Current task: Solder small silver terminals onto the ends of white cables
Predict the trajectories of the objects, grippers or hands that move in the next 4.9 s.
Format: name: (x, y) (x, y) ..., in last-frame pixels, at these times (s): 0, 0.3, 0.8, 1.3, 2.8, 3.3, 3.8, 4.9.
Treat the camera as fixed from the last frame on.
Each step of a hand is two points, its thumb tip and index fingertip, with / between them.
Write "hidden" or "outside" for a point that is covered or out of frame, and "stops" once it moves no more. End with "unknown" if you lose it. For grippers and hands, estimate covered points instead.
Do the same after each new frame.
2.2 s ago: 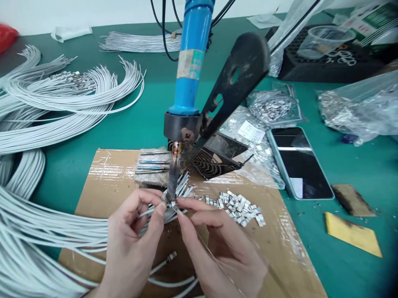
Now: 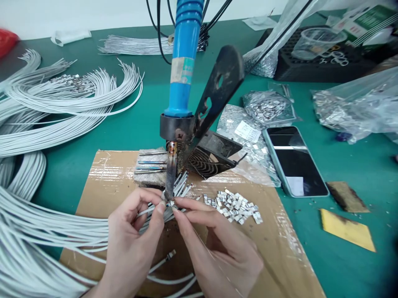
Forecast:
white cable: (146, 212) (146, 214) (151, 249) (160, 279) (153, 275) hidden hidden hidden
white cable: hidden hidden hidden hidden hidden outside outside (152, 273)
thin solder wire: (208, 252) (210, 253) (224, 280) outside outside (312, 289) (259, 252) outside
small silver terminal: (171, 203) (171, 205) (177, 235) (174, 261) (191, 258) hidden hidden hidden
small silver terminal: hidden hidden hidden hidden hidden hidden (220, 209) (189, 260)
left hand: (164, 201)/(165, 210) (163, 204)/(164, 212) (170, 234)/(170, 241) (163, 274)/(162, 273) (144, 279)/(150, 288) (88, 241)/(88, 235) outside (174, 273)/(163, 289)
right hand: (180, 211)/(178, 220) (182, 212)/(181, 227) (187, 227)/(186, 244) (184, 255)/(185, 278) (224, 252)/(209, 253) (320, 251)/(255, 238) (219, 211)/(215, 205) (194, 258)/(191, 263)

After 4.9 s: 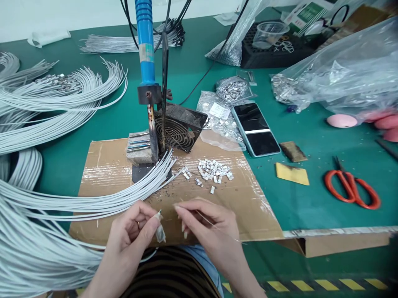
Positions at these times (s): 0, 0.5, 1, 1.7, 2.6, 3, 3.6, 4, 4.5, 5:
white cable: (149, 223) (152, 226) (146, 234) (155, 217) (142, 222) (145, 223) (146, 225) (142, 216) (144, 221) (144, 219)
thin solder wire: (213, 223) (202, 229) (207, 233) (199, 246) (207, 221) (204, 223) (205, 234) (207, 227) (209, 219) (207, 215)
small silver terminal: (176, 206) (165, 218) (166, 225) (166, 211) (168, 213) (167, 213) (171, 212) (180, 204) (170, 207) (169, 205)
left hand: (164, 212)/(158, 228) (167, 220)/(157, 234) (168, 226)/(157, 237) (167, 204)/(160, 215) (165, 206)/(158, 211) (166, 206)/(160, 212) (172, 207)/(163, 217) (164, 203)/(156, 207) (170, 210)/(164, 215) (169, 208)/(163, 214)
right hand: (180, 204)/(178, 208) (163, 219)/(157, 223) (165, 228)/(161, 237) (167, 216)/(160, 219) (169, 205)/(163, 205) (166, 204)/(161, 211) (174, 213)/(167, 215) (184, 207)/(175, 203) (172, 203)/(166, 201) (172, 201)/(164, 198)

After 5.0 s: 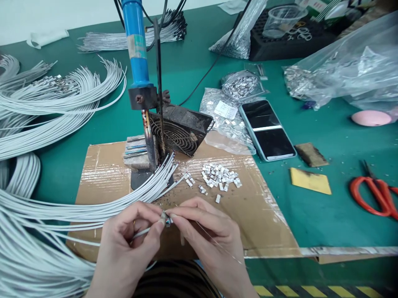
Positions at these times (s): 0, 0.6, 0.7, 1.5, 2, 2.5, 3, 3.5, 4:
white cable: (142, 233) (136, 211) (134, 207) (133, 190) stops
thin solder wire: (211, 237) (192, 208) (199, 215) (192, 204) stops
small silver terminal: (169, 220) (158, 199) (156, 196) (158, 176) stops
left hand: (169, 223)/(161, 230) (159, 201)/(152, 206) (157, 198)/(150, 202) (155, 179)/(150, 182) stops
right hand: (172, 216)/(162, 215) (196, 197)/(194, 220) (188, 195)/(187, 215) (173, 185)/(175, 197) (171, 184)/(175, 194) stops

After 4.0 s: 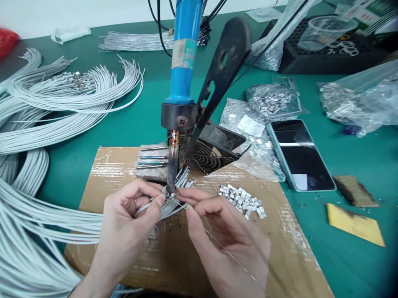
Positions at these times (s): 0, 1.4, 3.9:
white cable: (143, 208) (143, 209) outside
small silver terminal: (172, 195) (172, 196) outside
yellow sponge pad: (354, 224) (354, 224) (340, 224)
left hand: (168, 200)/(163, 204) (170, 202)/(163, 204) outside
right hand: (188, 206)/(191, 224) (187, 204)/(188, 222) (354, 228)/(381, 228)

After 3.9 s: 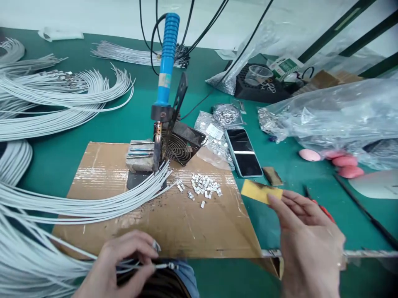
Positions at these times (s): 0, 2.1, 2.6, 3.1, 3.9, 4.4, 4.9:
white cable: (152, 267) (95, 250) (95, 250) (95, 250) (95, 250) (95, 250) hidden
white cable: hidden (114, 272) (114, 272) (128, 257) (149, 237) (147, 239) (157, 230)
thin solder wire: hidden hidden hidden (225, 235) (210, 243) (223, 241) hidden
small silver terminal: (172, 266) (170, 239) (170, 239) (170, 239) (170, 239) (170, 239) hidden
small silver terminal: hidden hidden hidden hidden (172, 225) (190, 216) hidden
yellow sponge pad: (261, 193) hidden (275, 202) stops
left hand: (150, 257)/(159, 260) (108, 219)/(115, 216) (105, 224)/(111, 219) unknown

